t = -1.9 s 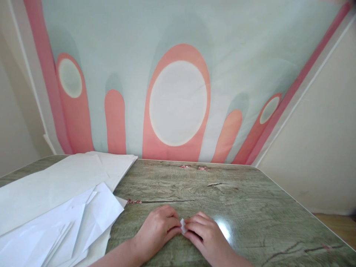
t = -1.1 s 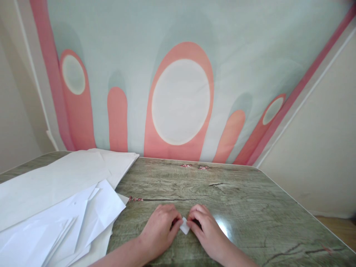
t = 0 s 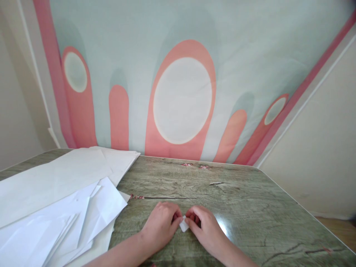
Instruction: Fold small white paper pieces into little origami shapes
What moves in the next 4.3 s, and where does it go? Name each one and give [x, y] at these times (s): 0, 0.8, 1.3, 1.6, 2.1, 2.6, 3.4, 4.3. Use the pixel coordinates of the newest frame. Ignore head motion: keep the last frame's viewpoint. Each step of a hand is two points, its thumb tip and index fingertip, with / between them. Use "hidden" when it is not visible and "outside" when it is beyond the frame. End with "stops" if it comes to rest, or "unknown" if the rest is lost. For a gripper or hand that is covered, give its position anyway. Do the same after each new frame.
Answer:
left hand: [180, 219]/[180, 222] [179, 219]/[180, 222] [176, 225]/[184, 225] [175, 232]/[185, 224] [168, 230]/[183, 221] [181, 230]/[184, 225] [181, 226]/[187, 217] [180, 225]/[185, 229]
right hand: [188, 220]/[187, 223] [189, 228]/[183, 226] [190, 227]/[183, 224] [192, 225]/[183, 221] [192, 229]/[185, 222] [200, 226]/[185, 221] [190, 224]/[189, 226] [186, 226]/[187, 229]

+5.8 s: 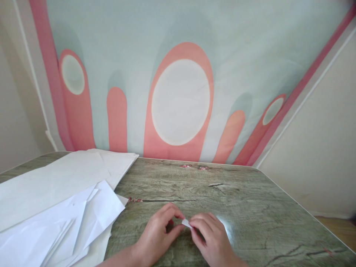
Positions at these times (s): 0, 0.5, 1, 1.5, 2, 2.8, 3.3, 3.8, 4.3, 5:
left hand: [181, 226]/[185, 224] [180, 232]/[182, 236] [183, 234]/[184, 238] [184, 227]/[183, 233] [183, 229]/[190, 222] [182, 229]/[188, 229] [183, 232]/[186, 231] [183, 236]/[182, 239] [179, 241]/[181, 239] [185, 233]/[187, 232]
right hand: [194, 226]/[190, 229] [190, 232]/[190, 240] [190, 233]/[190, 239] [190, 225]/[192, 235] [190, 225]/[192, 231] [191, 228]/[192, 231] [197, 238]/[188, 234] [191, 242]/[188, 243] [198, 232]/[189, 236] [191, 230]/[188, 231]

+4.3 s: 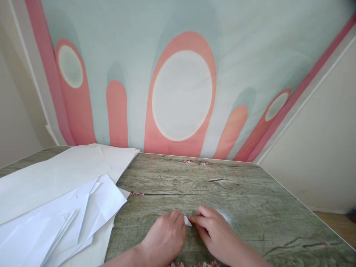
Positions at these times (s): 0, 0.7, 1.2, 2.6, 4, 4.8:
small white folded paper: [187, 221] [186, 221] [186, 222] [187, 219] [186, 211] [186, 213]
left hand: [179, 232]/[181, 231] [185, 225]/[187, 224] [184, 221]/[183, 229] [183, 216]/[182, 223] [189, 217]/[184, 212] [186, 217]/[187, 212]
right hand: [197, 224]/[189, 228] [191, 222]/[187, 223] [191, 224]/[187, 229] [192, 219]/[193, 228] [192, 214]/[188, 217] [193, 217]/[188, 218]

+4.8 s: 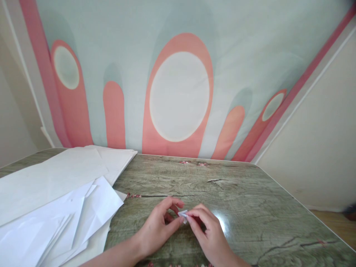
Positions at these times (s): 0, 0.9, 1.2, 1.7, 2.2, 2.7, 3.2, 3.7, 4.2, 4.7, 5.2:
small white folded paper: [184, 215] [182, 226] [182, 225] [182, 222] [183, 219] [183, 221] [183, 221] [184, 216] [184, 216] [184, 221] [183, 221]
left hand: [184, 219]/[185, 213] [177, 223]/[181, 226] [178, 223]/[180, 227] [175, 223]/[179, 228] [174, 219]/[177, 224] [179, 222]/[181, 226] [178, 221]/[181, 225] [175, 216]/[178, 218] [175, 215]/[178, 218] [181, 224]/[183, 223] [176, 222]/[179, 227]
right hand: [191, 219]/[186, 220] [188, 223]/[184, 227] [187, 223]/[182, 226] [188, 223]/[182, 226] [190, 220]/[185, 224] [189, 222]/[184, 225] [191, 222]/[185, 226] [196, 216]/[192, 219] [198, 219]/[194, 222] [191, 228]/[184, 224] [189, 230]/[184, 230]

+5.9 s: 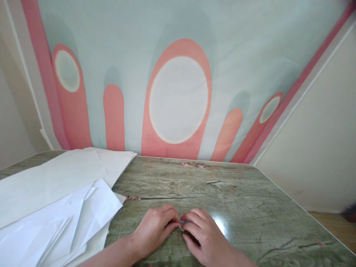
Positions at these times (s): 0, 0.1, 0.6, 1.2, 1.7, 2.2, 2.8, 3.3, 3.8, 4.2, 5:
small white folded paper: [181, 224] [181, 224] [181, 224] [183, 222] [182, 220] [182, 216] [182, 217] [182, 216] [182, 217] [182, 216] [191, 201]
left hand: [177, 223]/[178, 228] [177, 223]/[178, 227] [176, 222]/[179, 225] [174, 223]/[177, 226] [174, 219]/[177, 223] [171, 213]/[175, 218] [175, 216]/[178, 217] [174, 212]/[175, 215] [172, 220]/[175, 218] [173, 214]/[175, 218] [173, 209]/[176, 212]
right hand: [186, 235]/[180, 233] [185, 235]/[180, 233] [184, 232]/[182, 236] [190, 228]/[183, 221] [190, 221]/[188, 222] [192, 216]/[190, 221] [191, 217]/[188, 220] [191, 217]/[187, 218] [191, 218]/[188, 219] [191, 216]/[189, 220] [201, 201]/[199, 205]

